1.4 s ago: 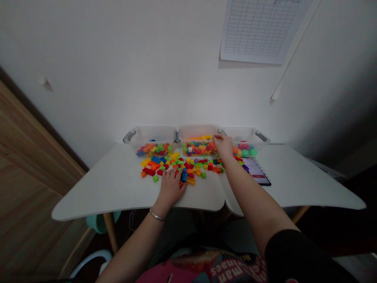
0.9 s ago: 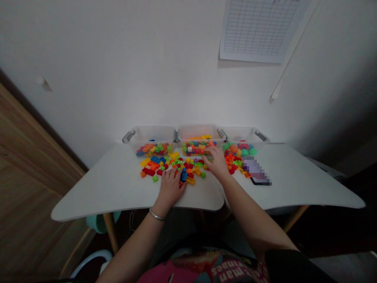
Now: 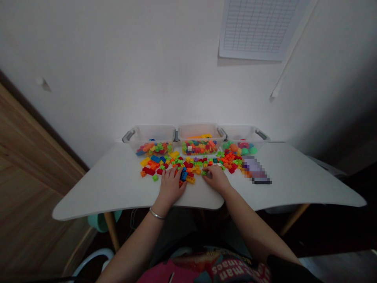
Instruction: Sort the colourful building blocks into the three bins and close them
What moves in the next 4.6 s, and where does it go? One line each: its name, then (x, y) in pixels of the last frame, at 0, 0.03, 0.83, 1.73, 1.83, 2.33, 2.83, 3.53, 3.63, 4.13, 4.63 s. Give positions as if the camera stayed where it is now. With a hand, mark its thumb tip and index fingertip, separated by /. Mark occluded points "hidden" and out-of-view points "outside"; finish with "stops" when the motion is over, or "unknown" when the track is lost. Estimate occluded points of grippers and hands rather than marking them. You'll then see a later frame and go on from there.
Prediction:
light green block: (205, 173) (205, 173) (216, 155) (214, 135) (214, 136) hidden hidden hidden hidden hidden hidden
orange block: hidden hidden hidden (214, 168) (214, 168) (214, 168) (215, 168) (215, 168) (214, 168) (223, 151) (214, 130)
right hand: (204, 176)/(203, 171) (205, 176)/(203, 171) (215, 157)/(216, 153) (215, 137)/(216, 134) (216, 137)/(216, 134) (218, 141)/(218, 135) (214, 169)/(213, 164) (214, 169)/(213, 164) (214, 169)/(213, 166) (220, 152)/(221, 148) (213, 132)/(213, 128)

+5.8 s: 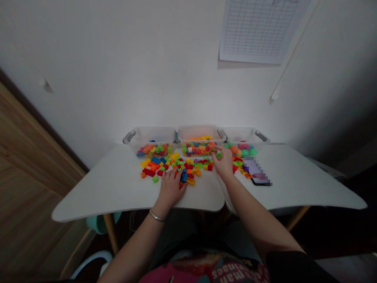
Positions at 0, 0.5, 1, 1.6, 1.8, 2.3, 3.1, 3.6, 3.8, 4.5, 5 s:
red block: (210, 167) (211, 167) (210, 170) (213, 163) (218, 149) (212, 133) hidden hidden hidden hidden hidden
orange block: hidden hidden hidden hidden (211, 165) (211, 165) (211, 165) (211, 165) (212, 165) (210, 168) (220, 140)
right hand: (214, 153)/(213, 148) (211, 171)/(210, 164) (211, 172)/(210, 167) (212, 166)/(212, 163) (218, 152)/(218, 148) (209, 135)/(209, 133) (215, 140)/(212, 137) (210, 168)/(210, 162) (211, 168)/(211, 162) (210, 170)/(211, 169) (221, 143)/(221, 136)

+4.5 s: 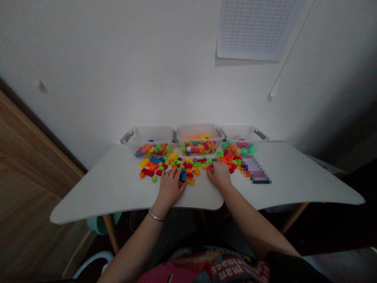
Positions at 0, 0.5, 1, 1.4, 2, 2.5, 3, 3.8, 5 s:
orange block: (209, 167) (218, 138) (213, 132) hidden hidden hidden hidden hidden hidden
yellow block: (204, 166) (204, 166) (204, 166) (204, 166) (204, 166) (205, 166) (206, 169) (215, 141) hidden
right hand: (209, 169)/(210, 168) (219, 142)/(219, 135) (214, 134)/(214, 131) (213, 135)/(214, 131) (208, 157)/(208, 152) (205, 170)/(204, 165) (206, 171)/(206, 167) (215, 145)/(216, 140) (207, 134)/(209, 131)

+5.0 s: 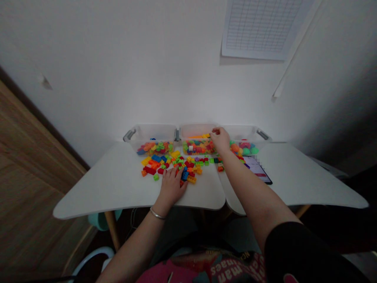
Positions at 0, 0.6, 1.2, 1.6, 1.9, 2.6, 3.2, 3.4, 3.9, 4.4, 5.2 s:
light green block: (211, 160) (211, 160) (212, 163) (212, 165) (211, 166) (214, 154) (211, 130) (210, 132) hidden hidden hidden
right hand: (211, 133)/(212, 131) (211, 162)/(211, 157) (213, 167)/(212, 163) (214, 168)/(211, 161) (214, 169)/(211, 163) (213, 156)/(213, 152) (210, 132)/(211, 129) (209, 133)/(211, 131) (214, 133)/(214, 129) (206, 164)/(205, 159) (206, 169)/(206, 162)

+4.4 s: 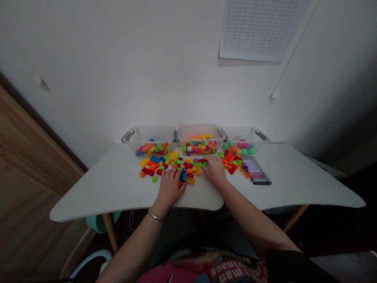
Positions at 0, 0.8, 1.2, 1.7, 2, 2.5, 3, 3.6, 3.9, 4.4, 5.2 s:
light green block: (205, 164) (207, 168) (207, 169) (206, 166) (214, 142) (207, 130) hidden hidden hidden hidden hidden
right hand: (204, 165)/(203, 160) (204, 170)/(205, 163) (209, 173)/(204, 164) (206, 169)/(204, 164) (213, 146)/(214, 141) (206, 131)/(208, 129) (204, 134)/(206, 130) (210, 147)/(209, 144) (205, 166)/(203, 158) (205, 167)/(204, 160) (208, 168)/(204, 163)

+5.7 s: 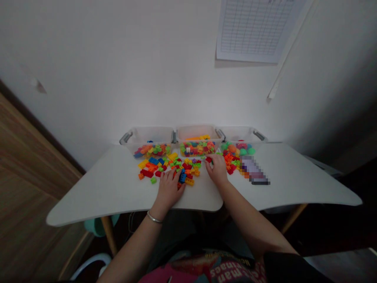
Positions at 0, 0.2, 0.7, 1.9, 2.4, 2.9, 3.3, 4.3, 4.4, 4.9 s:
red block: (209, 160) (213, 147) (208, 134) hidden hidden hidden hidden hidden hidden hidden
light green block: (199, 166) (199, 166) (199, 166) (199, 166) (200, 167) (202, 166) (203, 164) (212, 131) (210, 132) hidden
right hand: (207, 161)/(205, 158) (212, 148)/(211, 147) (207, 133)/(208, 135) (201, 168)/(195, 163) (201, 169)/(197, 163) (203, 170)/(200, 163) (205, 170)/(203, 165) (213, 133)/(214, 133) (211, 133)/(212, 134) (207, 136)/(207, 138)

